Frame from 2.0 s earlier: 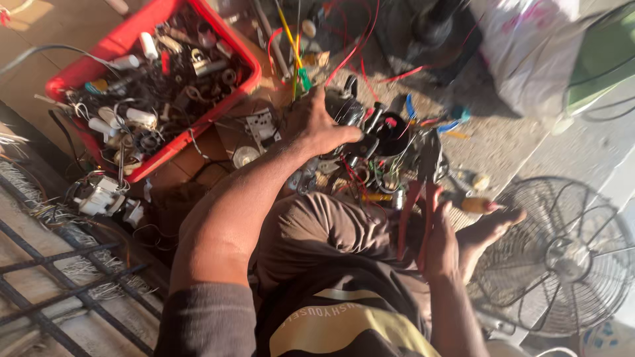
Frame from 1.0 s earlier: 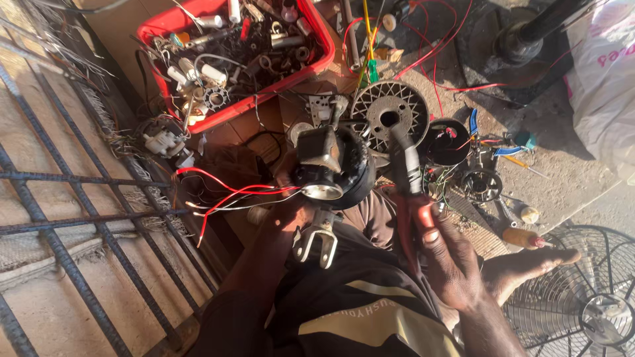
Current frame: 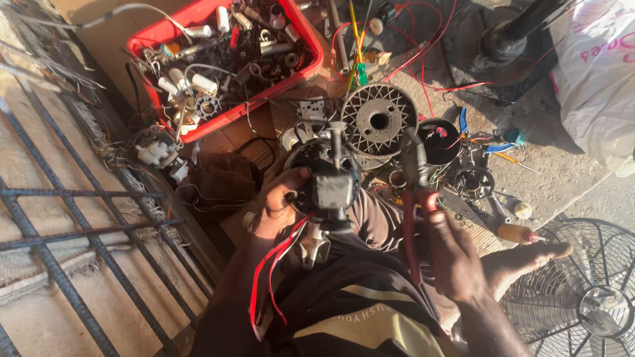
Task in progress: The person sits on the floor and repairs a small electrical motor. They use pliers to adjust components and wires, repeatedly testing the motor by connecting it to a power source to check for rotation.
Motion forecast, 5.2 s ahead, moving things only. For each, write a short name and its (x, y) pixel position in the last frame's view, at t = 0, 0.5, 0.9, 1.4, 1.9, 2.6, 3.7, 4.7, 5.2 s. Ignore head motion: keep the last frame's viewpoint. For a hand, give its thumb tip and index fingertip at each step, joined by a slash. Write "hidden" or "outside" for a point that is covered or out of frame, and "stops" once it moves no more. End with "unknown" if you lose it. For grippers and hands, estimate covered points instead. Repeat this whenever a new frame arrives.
black fan motor with red wires: (325, 180) (329, 191) (309, 193) (313, 194) (324, 170) (338, 179) (325, 199) (335, 203) (330, 196)
red-handled pliers: (417, 198) (421, 203) (449, 212) (420, 221) (393, 200) (446, 210) (398, 237) (385, 241) (423, 225)
left hand: (315, 183)/(305, 174) (306, 187)/(316, 147) (303, 203)/(310, 171) (311, 188)/(315, 154) (312, 182)/(311, 147) (341, 212)/(327, 143) (334, 232)/(307, 168) (351, 229)/(319, 170) (346, 227)/(316, 163)
right hand: (437, 216)/(416, 210) (440, 222)/(419, 215) (474, 239)/(453, 215) (442, 252)/(424, 224) (407, 221)/(413, 198) (467, 228)/(451, 211) (394, 260)/(387, 244) (401, 246)/(382, 248) (421, 250)/(411, 231)

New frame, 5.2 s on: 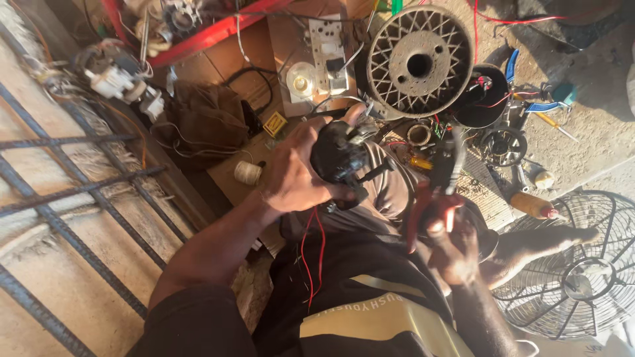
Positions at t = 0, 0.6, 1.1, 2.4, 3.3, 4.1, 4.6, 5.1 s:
black fan motor with red wires: (341, 157) (319, 167) (305, 149) (305, 146) (339, 182) (349, 176) (370, 166) (368, 165)
red-handled pliers: (439, 193) (389, 206) (351, 185) (343, 188) (430, 242) (463, 207) (527, 208) (520, 201)
left hand: (356, 194)/(327, 114) (313, 205)/(330, 131) (300, 153)/(316, 113) (295, 148)/(311, 110) (326, 206)/(353, 149) (346, 216)/(354, 126) (391, 191)/(368, 108) (387, 192)/(367, 112)
right hand: (433, 222)/(422, 197) (401, 227)/(375, 205) (369, 196)/(347, 196) (372, 175)/(343, 208) (434, 271)/(442, 250) (432, 230)/(465, 186) (508, 217)/(533, 189) (515, 207)/(535, 179)

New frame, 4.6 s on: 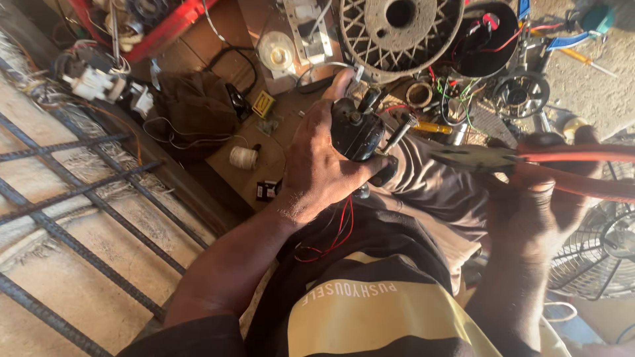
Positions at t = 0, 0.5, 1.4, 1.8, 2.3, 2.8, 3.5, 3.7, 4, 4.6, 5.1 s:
black fan motor with red wires: (357, 137) (353, 137) (346, 138) (345, 142) (343, 121) (326, 107) (336, 119) (338, 114) (345, 77) (381, 46) (379, 44)
red-handled pliers: (541, 165) (531, 155) (549, 148) (565, 109) (547, 130) (536, 159) hidden (599, 171) (493, 122) (399, 182) (399, 182)
left hand: (385, 161)/(345, 73) (379, 163)/(341, 77) (370, 162)/(337, 111) (368, 168)/(335, 125) (362, 141)/(327, 97) (324, 98)/(325, 84) (302, 99)/(316, 84) (306, 96)/(313, 74) (346, 88)/(312, 30) (361, 78)/(413, 14) (363, 85)/(415, 24)
right hand: (517, 177)/(550, 142) (523, 165)/(550, 129) (536, 155)/(557, 129) (542, 137)/(552, 114) (538, 143)/(566, 110) (474, 153)/(505, 124) (485, 181)/(562, 99) (452, 147)/(533, 82) (455, 168)/(454, 148) (468, 144)/(458, 125) outside

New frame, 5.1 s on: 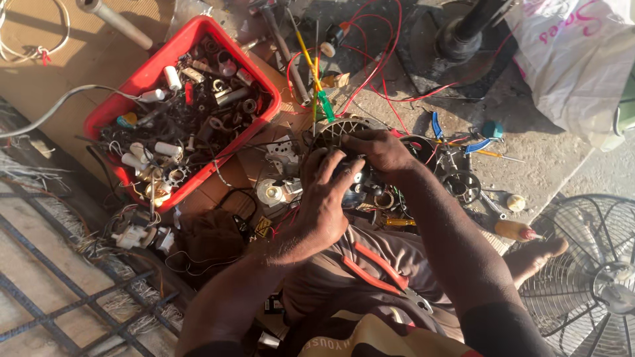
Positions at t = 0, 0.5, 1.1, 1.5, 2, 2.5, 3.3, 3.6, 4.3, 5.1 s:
black fan motor with red wires: (342, 174) (344, 178) (346, 182) (354, 173) (353, 147) (352, 145) (357, 143) stops
left hand: (336, 203)/(360, 162) (338, 204)/(362, 165) (341, 199)/(356, 165) (348, 190)/(358, 149) (378, 168)/(332, 120) (376, 164)/(333, 120) (380, 161)/(336, 116) stops
right hand: (345, 137)/(338, 137) (348, 142)/(341, 141) (342, 135)/(347, 140) (365, 140)/(362, 134) (365, 191)/(365, 181) (371, 176)/(366, 186) (386, 181)/(375, 185) (376, 181)/(372, 185) (383, 176)/(375, 186) (381, 176)/(371, 189)

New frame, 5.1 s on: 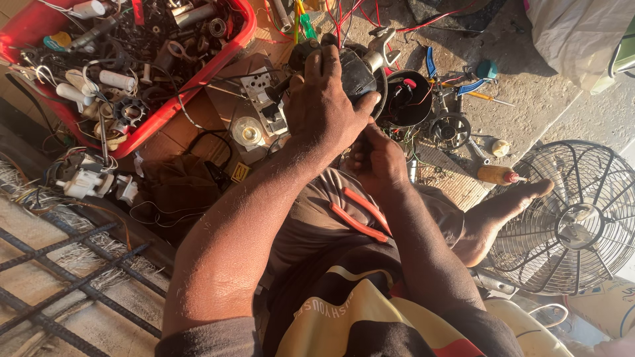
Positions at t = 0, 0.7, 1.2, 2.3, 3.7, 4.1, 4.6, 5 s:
right hand: (370, 118)/(359, 132) (361, 133)/(364, 128) (369, 125)/(362, 128) (370, 119)/(360, 131) (368, 139)/(374, 122) (370, 123)/(362, 133) (370, 129)/(367, 125) (363, 130)/(359, 131)

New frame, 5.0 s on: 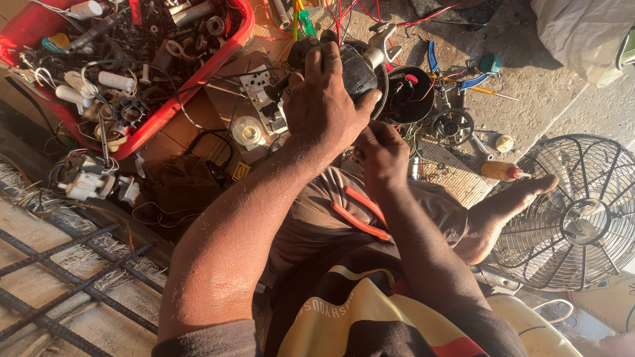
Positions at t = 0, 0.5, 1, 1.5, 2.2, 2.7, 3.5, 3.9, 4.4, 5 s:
black fan motor with red wires: (347, 72) (347, 72) (347, 73) (324, 81) (318, 82) (333, 80) (334, 82) (335, 85) (338, 84) (341, 96)
black cup-shaped motor cover: (408, 94) (408, 94) (408, 94) (408, 94) (408, 94) (408, 94) (408, 94) (421, 48) (427, 41) (435, 32)
left hand: (374, 97)/(326, 39) (374, 96)/(326, 38) (372, 96)/(322, 39) (350, 101)/(308, 42) (342, 107)/(299, 43) (356, 104)/(310, 47) (353, 114)/(328, 37) (353, 117)/(329, 38) (349, 137)/(340, 37) (353, 133)/(315, 53)
right hand: (364, 128)/(361, 129) (363, 128)/(364, 122) (365, 123)/(358, 123) (358, 125)/(345, 133) (339, 128)/(336, 131) (356, 124)/(345, 140) (416, 106)/(425, 90) (413, 50)/(407, 42) (482, 194)/(480, 180) (397, 170)/(415, 189)

